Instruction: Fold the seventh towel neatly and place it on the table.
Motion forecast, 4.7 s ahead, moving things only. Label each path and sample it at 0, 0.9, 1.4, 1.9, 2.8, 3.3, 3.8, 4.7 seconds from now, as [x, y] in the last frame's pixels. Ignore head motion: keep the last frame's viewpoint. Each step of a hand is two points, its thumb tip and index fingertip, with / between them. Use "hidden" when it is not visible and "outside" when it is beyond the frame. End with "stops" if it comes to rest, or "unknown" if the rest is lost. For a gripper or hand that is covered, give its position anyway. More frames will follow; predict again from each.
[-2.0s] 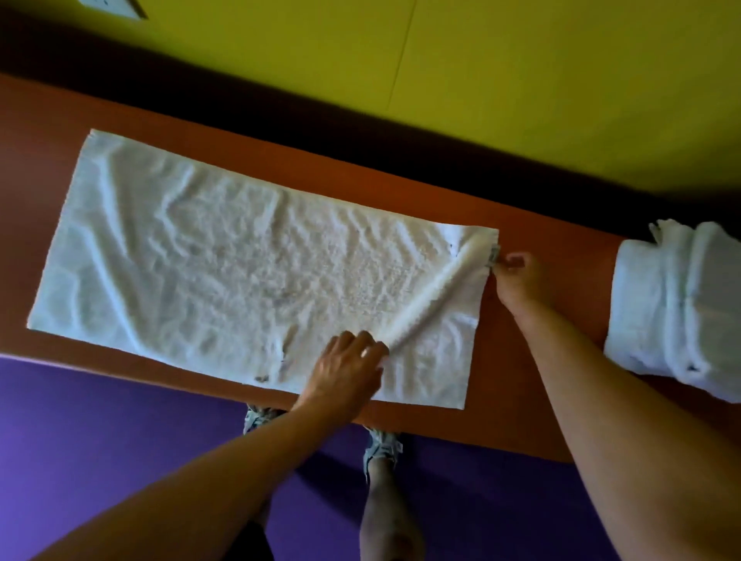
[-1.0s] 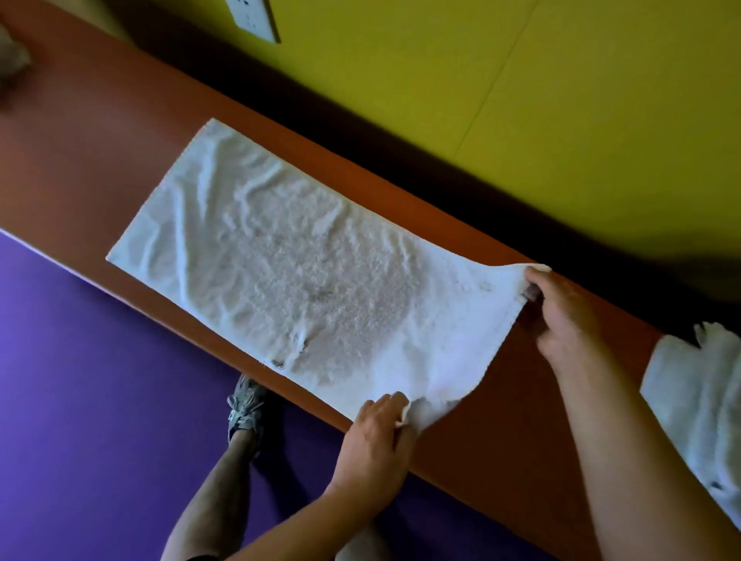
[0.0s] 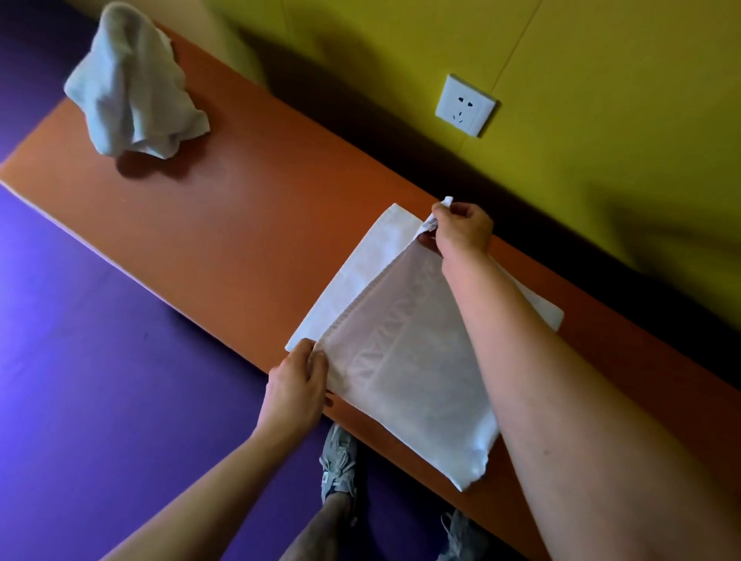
white towel with frayed corner: [417, 359] [424, 333] [415, 383] [429, 355] [432, 346] [461, 374] [459, 436] [454, 400]
left hand: [316, 352]/[320, 373] [310, 347]/[302, 347] [272, 398]/[285, 370] [315, 305]/[326, 298] [428, 409]/[436, 367] [393, 489]/[426, 440] [404, 475]/[402, 452] [416, 380]/[398, 362]
right hand: [437, 205]/[442, 209] [462, 449]/[473, 458] [491, 507]/[511, 500] [555, 390]/[551, 374] [500, 389]/[520, 380] [469, 458]/[508, 431] [478, 526]/[473, 510] [480, 421]/[488, 428]

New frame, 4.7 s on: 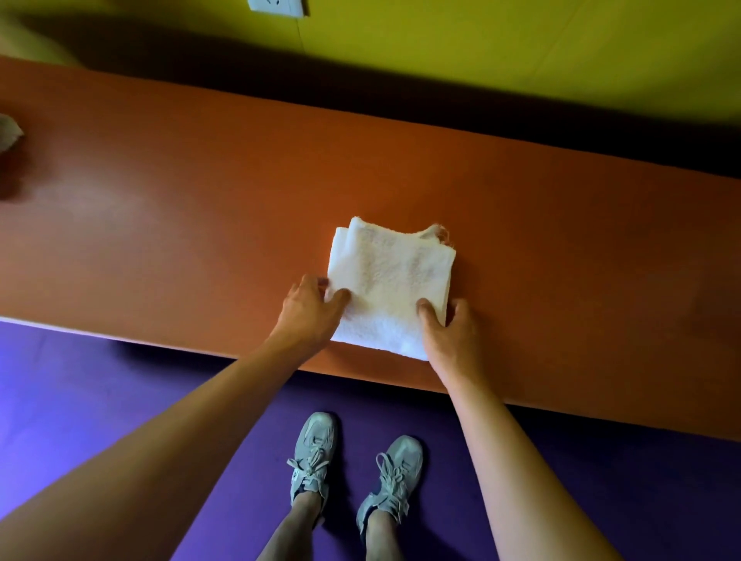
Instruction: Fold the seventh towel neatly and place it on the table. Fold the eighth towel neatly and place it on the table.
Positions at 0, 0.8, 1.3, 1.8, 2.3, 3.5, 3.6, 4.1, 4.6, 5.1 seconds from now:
white towel with frayed corner: [389, 289] [613, 367] outside outside outside outside stops
left hand: [344, 288]/[326, 282] [573, 358]/[573, 358] outside outside outside outside outside outside outside outside
right hand: [423, 297]/[440, 305] [701, 398]/[689, 397] outside outside outside outside outside outside [75, 34]/outside outside

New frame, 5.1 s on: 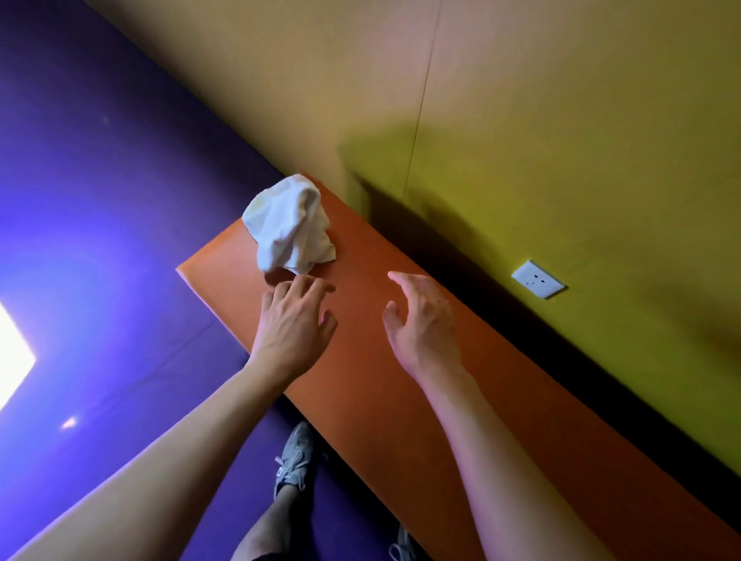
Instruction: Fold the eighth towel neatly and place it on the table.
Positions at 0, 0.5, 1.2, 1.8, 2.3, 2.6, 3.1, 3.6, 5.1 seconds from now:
cream-white towel with label: [289, 226] [291, 217] [309, 256] [405, 479] outside outside outside outside [513, 497]
left hand: [326, 315]/[327, 292] [288, 238]/[296, 211] [325, 273]/[329, 270] [410, 425]/[412, 424] outside outside unknown
right hand: [391, 302]/[394, 274] [346, 265]/[353, 245] [364, 335]/[373, 309] [444, 540]/[452, 534] outside unknown

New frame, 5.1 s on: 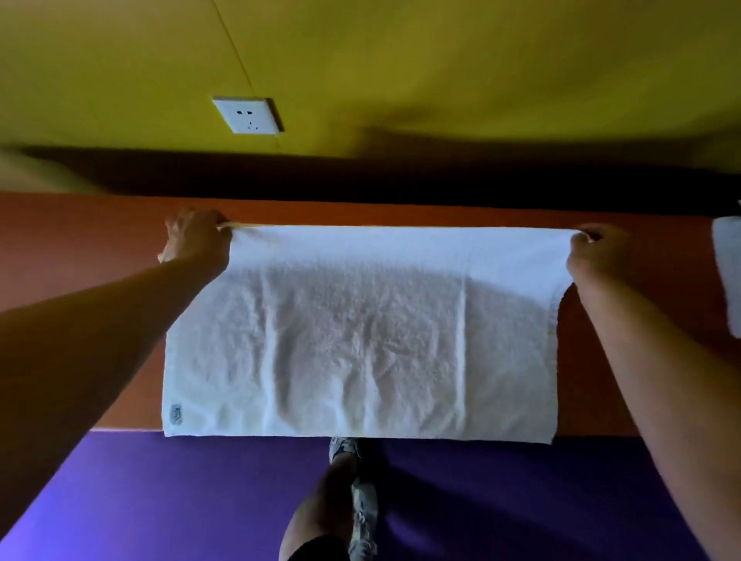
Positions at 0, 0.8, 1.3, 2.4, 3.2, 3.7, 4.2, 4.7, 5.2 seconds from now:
cream-white towel with label: [368, 333] [369, 314] [375, 322] [411, 339] [340, 324] [347, 315] [356, 330] [364, 358] [365, 315]
left hand: [224, 227]/[227, 226] [499, 408]/[492, 389] [525, 449]/[537, 431] [444, 442]/[441, 452] [227, 395]/[229, 404] [261, 400]/[232, 387] [261, 428]/[248, 429] [257, 456]/[259, 439] [266, 296]/[269, 294]
right hand: [579, 237]/[572, 230] [559, 259]/[564, 253] [540, 240]/[547, 238] [495, 178]/[492, 178] [290, 195]/[295, 191] [409, 396]/[439, 397] [440, 441]/[441, 446] [479, 440]/[476, 434] [470, 285]/[466, 279]

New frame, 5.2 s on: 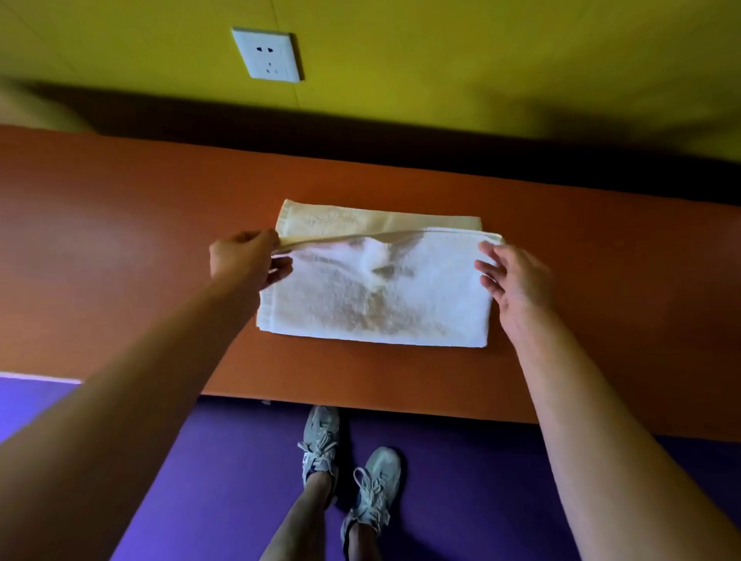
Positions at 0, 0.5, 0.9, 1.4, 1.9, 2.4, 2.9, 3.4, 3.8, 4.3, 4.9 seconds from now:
cream-white towel with label: [376, 278] [381, 266] [381, 276] [390, 297] [399, 317] [398, 340] [387, 318] [391, 338] [541, 375] outside outside
left hand: [272, 241]/[276, 240] [314, 234]/[302, 216] [392, 343]/[390, 302] [379, 398]/[380, 356] [359, 424]/[371, 394] [347, 349]/[344, 346] [323, 268]/[310, 270] [341, 341]/[339, 333] [501, 374]/[492, 347] outside outside
right hand: [496, 246]/[491, 241] [480, 239]/[499, 227] [463, 282]/[477, 284] [467, 373]/[469, 373] [474, 403]/[475, 355] [471, 362]/[474, 357] [443, 286]/[456, 291] [439, 337]/[445, 345] [616, 396]/[614, 384] outside outside

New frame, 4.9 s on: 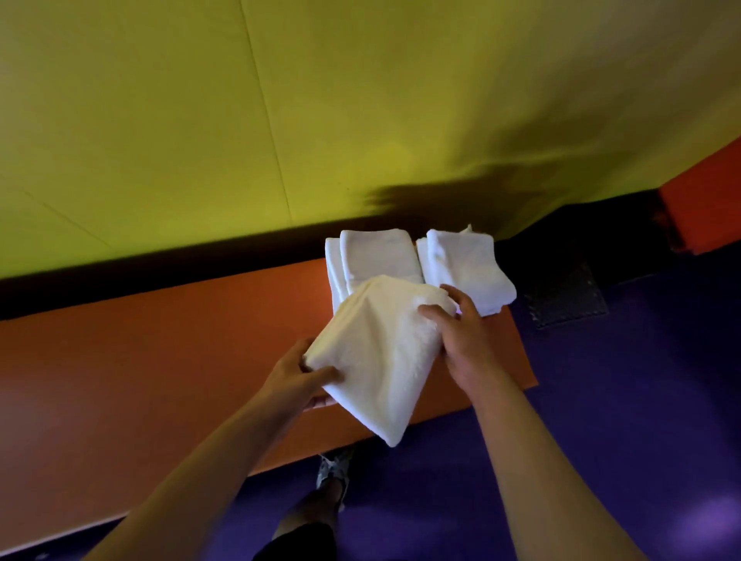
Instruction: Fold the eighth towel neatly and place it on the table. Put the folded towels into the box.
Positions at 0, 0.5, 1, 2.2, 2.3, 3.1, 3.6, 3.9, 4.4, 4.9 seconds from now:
white towel with frayed corner: [470, 266] [470, 266] [470, 266] [488, 275] [485, 275] [487, 272] [498, 270] [557, 271] [690, 282] [687, 252]
cream-white towel with label: [382, 350] [381, 284] [370, 292] [339, 294] [339, 294] [339, 294] [339, 294] [339, 294] [339, 294] hidden
stack of small folded white towels: [463, 278] [463, 278] [463, 278] [483, 285] [480, 284] [480, 281] [489, 279] [544, 280] [669, 290] [670, 261]
left hand: [342, 375]/[338, 346] [367, 291]/[355, 288] [376, 313]/[375, 290] [472, 284]/[464, 263] [470, 283]/[458, 263] [487, 281]/[482, 264] [500, 281]/[492, 264] [560, 284]/[556, 264] [697, 292]/[694, 271] [693, 260]/[689, 242]
right hand: [414, 311]/[433, 288] [410, 234]/[420, 209] [399, 270]/[391, 257] [506, 278]/[504, 271] [498, 280]/[497, 269] [500, 284]/[501, 261] [511, 284]/[517, 260] [571, 287]/[578, 261] [709, 294]/[709, 268] [700, 262]/[700, 242]

